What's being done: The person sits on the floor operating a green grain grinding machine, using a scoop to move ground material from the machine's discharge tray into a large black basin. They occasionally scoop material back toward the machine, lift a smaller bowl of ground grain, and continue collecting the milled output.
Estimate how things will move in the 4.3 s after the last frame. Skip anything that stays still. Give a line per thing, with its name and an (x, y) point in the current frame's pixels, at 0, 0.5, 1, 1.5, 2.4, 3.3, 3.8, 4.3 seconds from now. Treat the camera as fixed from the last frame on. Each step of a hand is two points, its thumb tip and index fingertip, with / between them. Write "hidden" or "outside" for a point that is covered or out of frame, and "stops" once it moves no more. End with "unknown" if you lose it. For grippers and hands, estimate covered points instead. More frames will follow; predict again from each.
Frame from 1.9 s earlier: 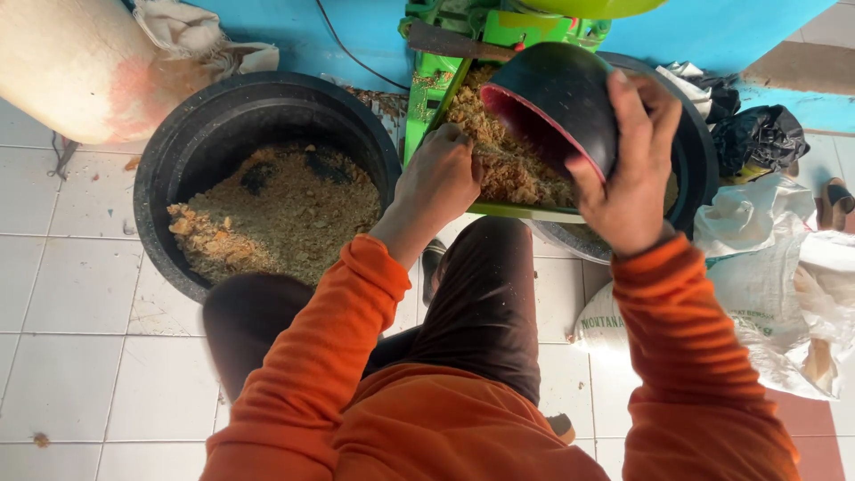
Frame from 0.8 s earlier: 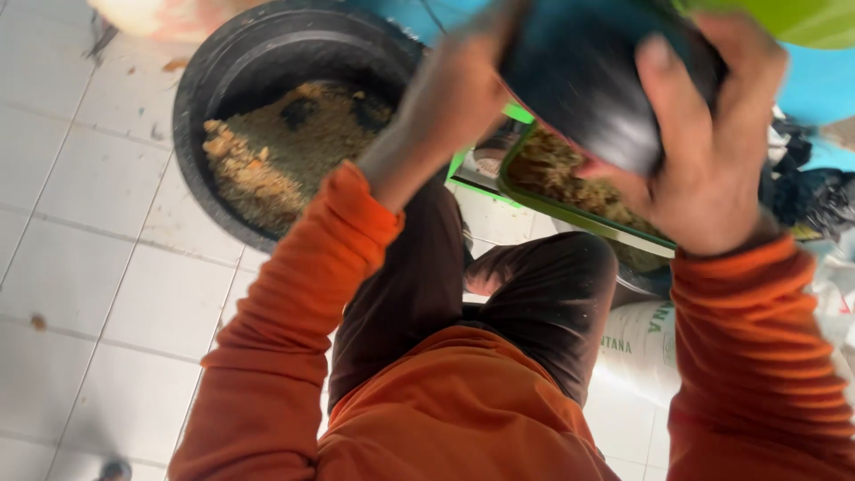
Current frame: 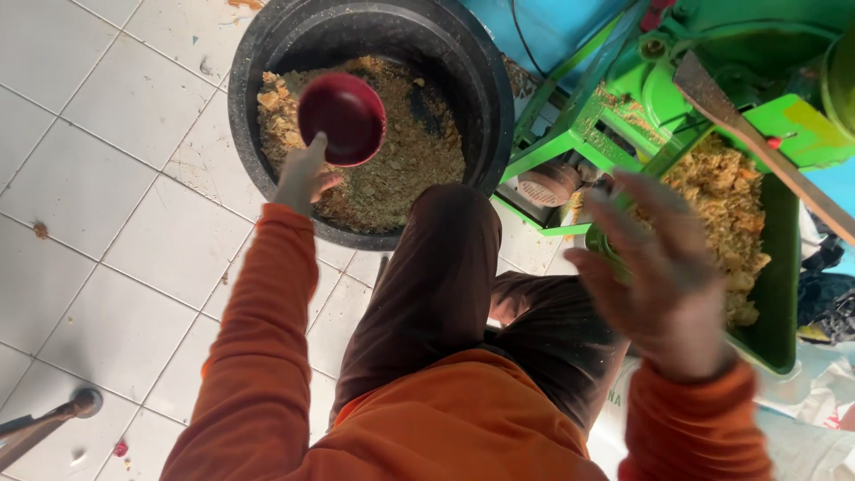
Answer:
black bowl with red interior: (341, 119) (428, 111) stops
wooden spatula: (772, 158) (772, 158) (772, 158) (772, 158) (840, 202) (792, 246) (826, 264) (808, 277)
left hand: (320, 131)/(326, 146) (305, 33)/(353, 57) (343, 89)/(336, 64) (321, 51)/(311, 29) (688, 243)/(656, 182) (682, 246)/(656, 180) stops
right hand: (559, 244)/(586, 187) (365, 58)/(356, 41) (371, 30)/(328, 25) (545, 269)/(573, 226) outside (825, 271)/outside outside (839, 307)/outside

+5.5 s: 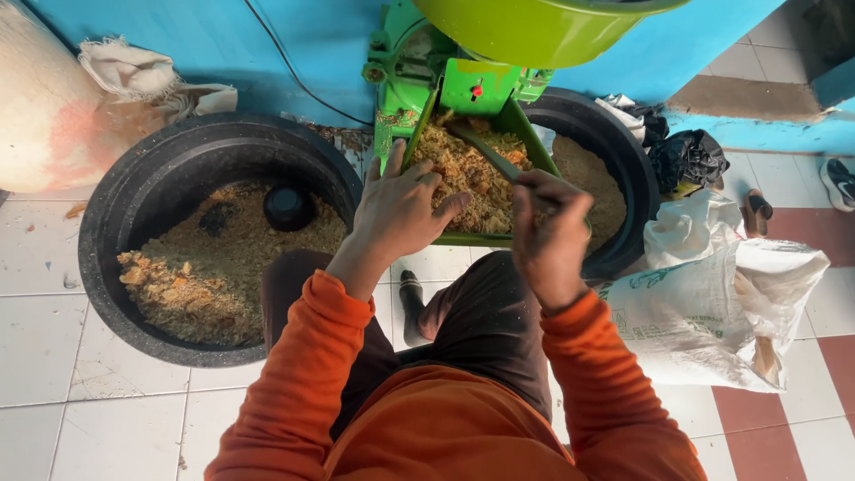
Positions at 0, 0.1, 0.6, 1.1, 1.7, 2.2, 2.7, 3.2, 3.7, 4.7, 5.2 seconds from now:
wooden spatula: (505, 166) (527, 171) (498, 157) (528, 164) (584, 167) (573, 176) (570, 177) (552, 168) (504, 158) (525, 170) (503, 174)
left hand: (465, 198)/(433, 180) (457, 198)/(433, 185) (417, 191)/(415, 195) (418, 177)/(420, 182) (414, 175)/(407, 184) (431, 133)/(434, 128) (429, 151)/(428, 145) (437, 185)/(426, 174) (438, 185)/(425, 182) stops
right hand: (533, 196)/(562, 198) (550, 194)/(580, 200) (513, 184)/(540, 185) (541, 190)/(570, 192) (621, 190)/(656, 187) (587, 205)/(619, 205) (575, 196)/(604, 197) (568, 195)/(596, 197) (517, 194)/(540, 191) (550, 194)/(580, 192) (514, 200)/(536, 199)

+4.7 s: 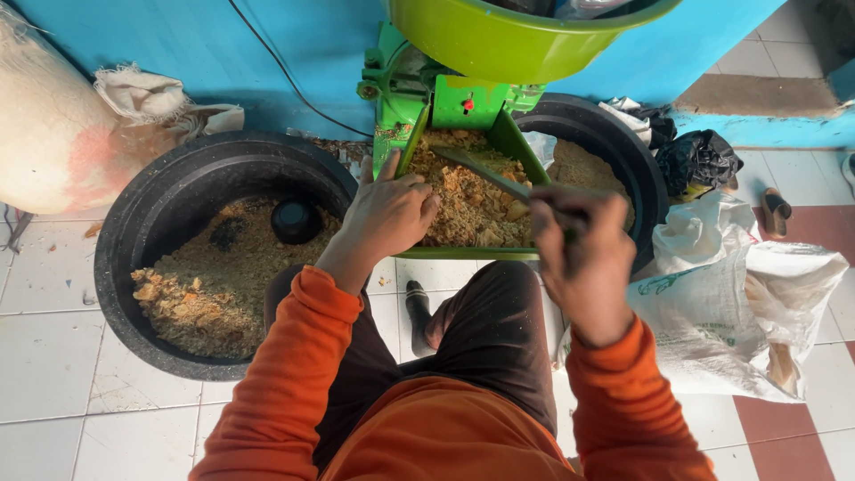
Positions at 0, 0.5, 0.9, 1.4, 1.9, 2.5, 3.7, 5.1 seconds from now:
wooden spatula: (508, 184) (489, 187) (543, 179) (494, 173) (495, 175) (565, 169) (531, 173) (566, 188)
left hand: (434, 200)/(422, 199) (433, 202)/(421, 197) (435, 201)/(426, 192) (435, 200)/(423, 197) (435, 200)/(427, 192) (455, 183)/(452, 181) (427, 132)/(425, 146) (450, 168)/(440, 168)
right hand: (536, 206)/(566, 204) (503, 212)/(524, 210) (565, 202)/(594, 201) (499, 207)/(518, 202) (510, 202)/(530, 195) (606, 162)/(643, 149) (554, 205)/(576, 202) (611, 215)/(637, 215)

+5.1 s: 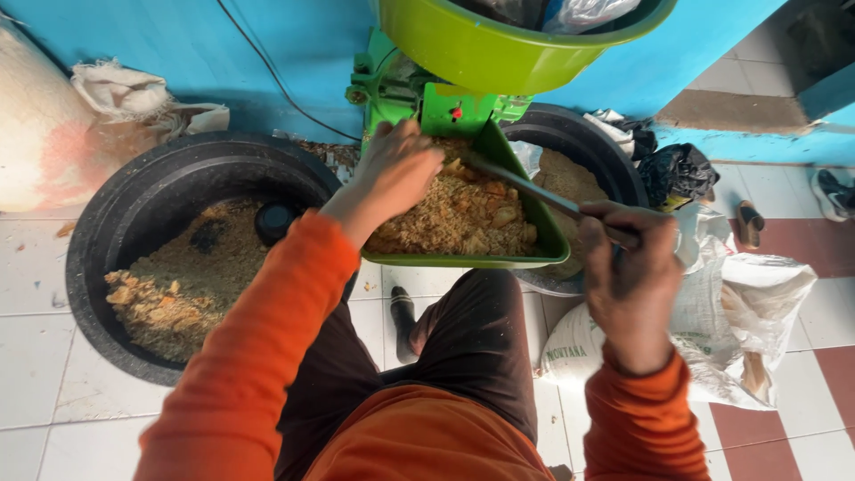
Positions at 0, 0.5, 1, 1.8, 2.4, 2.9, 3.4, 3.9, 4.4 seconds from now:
wooden spatula: (548, 198) (585, 211) (556, 194) (519, 188) (492, 183) (508, 198) (473, 192) (529, 202) (480, 184)
left hand: (436, 176)/(426, 174) (442, 164)/(448, 166) (433, 159)/(431, 166) (417, 140)/(433, 138) (409, 201)/(409, 189) (407, 207)/(408, 195) (406, 208)/(409, 195) (405, 208)/(414, 197) (397, 202)/(410, 196)
right hand: (590, 226)/(616, 226) (634, 243)/(667, 240) (586, 219)/(611, 218) (542, 228)/(561, 228) (514, 221)/(531, 217) (539, 226)/(559, 223) (485, 224)/(502, 223) (555, 226)/(578, 222) (486, 220)/(501, 215)

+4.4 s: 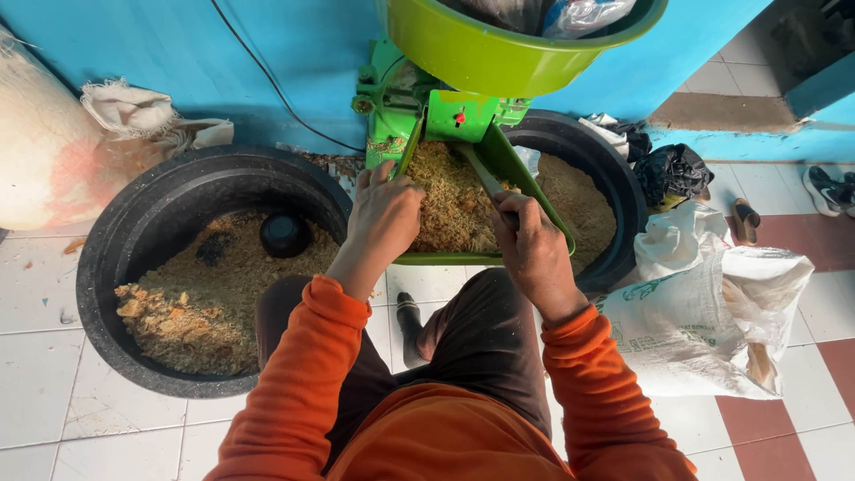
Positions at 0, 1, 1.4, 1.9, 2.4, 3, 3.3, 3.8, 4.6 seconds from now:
wooden spatula: (489, 183) (578, 188) (549, 195) (525, 199) (513, 198) (477, 200) (474, 195) (505, 183) (508, 205)
left hand: (407, 205)/(418, 199) (426, 208)/(420, 207) (424, 208)/(421, 206) (413, 209)/(418, 200) stops
right hand: (495, 217)/(510, 212) (634, 180)/(668, 168) (587, 204)/(606, 200) (545, 222)/(564, 219) (551, 213)/(572, 209) (490, 230)/(506, 227) (482, 228)/(495, 225) (522, 215)/(537, 213) (543, 216)/(567, 212)

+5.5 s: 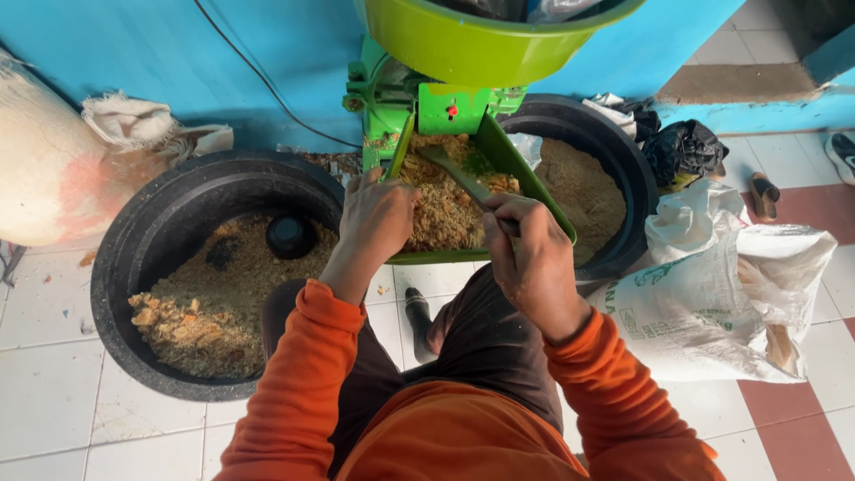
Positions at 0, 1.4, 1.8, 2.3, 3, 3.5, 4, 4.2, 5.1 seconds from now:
wooden spatula: (472, 186) (465, 189) (488, 188) (501, 191) (468, 207) (464, 186) (476, 182) (487, 176) (493, 178)
right hand: (489, 219)/(505, 217) (481, 221)/(496, 219) (515, 216)/(528, 212) (526, 225)/(541, 222) (503, 237)/(516, 234) (493, 222)/(505, 218) (498, 209)/(510, 207) (522, 206)/(533, 199) (513, 210)/(526, 206)

